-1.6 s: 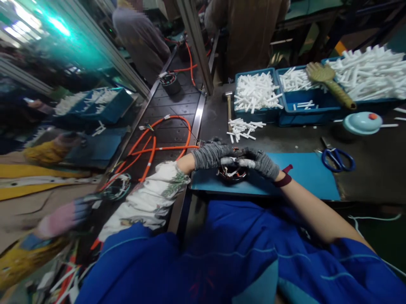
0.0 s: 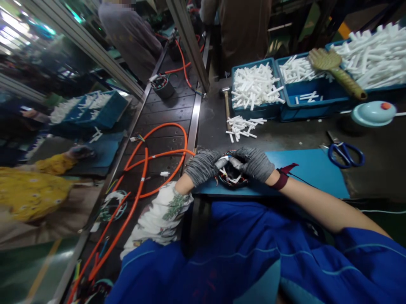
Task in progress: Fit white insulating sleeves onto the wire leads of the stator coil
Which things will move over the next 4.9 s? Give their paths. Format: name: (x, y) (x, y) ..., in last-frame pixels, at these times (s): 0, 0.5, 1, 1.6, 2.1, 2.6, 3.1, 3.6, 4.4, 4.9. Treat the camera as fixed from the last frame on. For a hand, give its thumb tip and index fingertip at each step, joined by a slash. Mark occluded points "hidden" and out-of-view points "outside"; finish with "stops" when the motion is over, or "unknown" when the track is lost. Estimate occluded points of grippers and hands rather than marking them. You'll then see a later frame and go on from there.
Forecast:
long white insulating sleeve: hidden hidden hidden hidden hidden hidden hidden (255, 136) (262, 159) (277, 181)
left hand: (226, 159)/(221, 162) (227, 162)/(221, 160) (232, 161)/(227, 158) (229, 162)/(223, 159) (237, 165)/(232, 161) (242, 163)/(238, 159) (220, 181)/(226, 153) (215, 186)/(221, 168) (231, 181)/(233, 172) (231, 183)/(234, 174)
right hand: (231, 159)/(227, 156) (238, 164)/(233, 157) (244, 162)/(237, 160) (243, 160)/(239, 161) (244, 161)/(245, 162) (241, 160)/(245, 159) (244, 174)/(248, 163) (255, 145)/(256, 144) (264, 159)/(260, 155) (274, 178)/(269, 176)

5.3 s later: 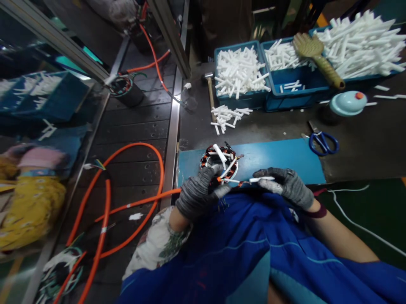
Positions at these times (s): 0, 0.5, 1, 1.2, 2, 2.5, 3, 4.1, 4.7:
long white insulating sleeve: (261, 179) (257, 178) (249, 177) (245, 183) (239, 182) (231, 183) (235, 183) stops
left hand: (226, 182)/(220, 168) (230, 184)/(223, 173) (229, 182)/(228, 175) (228, 188)/(234, 180) (222, 183)/(225, 175) (212, 178)/(216, 168) (217, 172)/(217, 168) (210, 172)/(220, 166) (213, 171)/(221, 168)
right hand: (258, 181)/(252, 176) (259, 182)/(253, 176) (240, 184)/(241, 183) (240, 185)/(248, 193) (255, 148)/(254, 158) (373, 58)/(375, 70) (307, 100)/(304, 90) (243, 154)/(237, 156) (244, 151)/(254, 166)

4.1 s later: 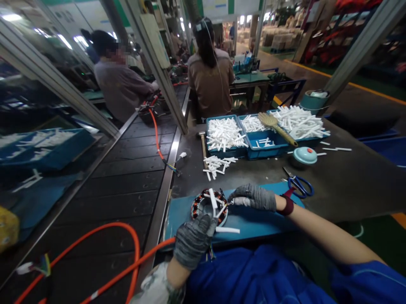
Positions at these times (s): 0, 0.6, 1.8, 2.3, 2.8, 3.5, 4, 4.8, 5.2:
long white insulating sleeve: (228, 230) (229, 232) (234, 237) (236, 238) (235, 237) (232, 230) (234, 232) (234, 231) (232, 221)
short white insulating sleeve: hidden (233, 204) (267, 170) (267, 170) (267, 170) (269, 166) (260, 175) (233, 201) (226, 206)
blue-handled scissors: (298, 183) (298, 183) (264, 210) (246, 206) (251, 200) (307, 183) stops
left hand: (204, 222)/(214, 214) (207, 221)/(215, 216) (216, 234)/(215, 227) (218, 236)/(217, 228) (216, 234)/(217, 227) (213, 228)/(220, 220) (212, 227)/(221, 221) (215, 226)/(214, 221) (214, 221)/(221, 213)
right hand: (235, 201)/(229, 202) (234, 198)/(246, 213) (257, 222)/(248, 206) (241, 221)/(232, 207) (244, 205)/(245, 200) (267, 170)/(273, 170) (262, 166)/(268, 169) (230, 210)/(227, 203) (230, 202)/(242, 214)

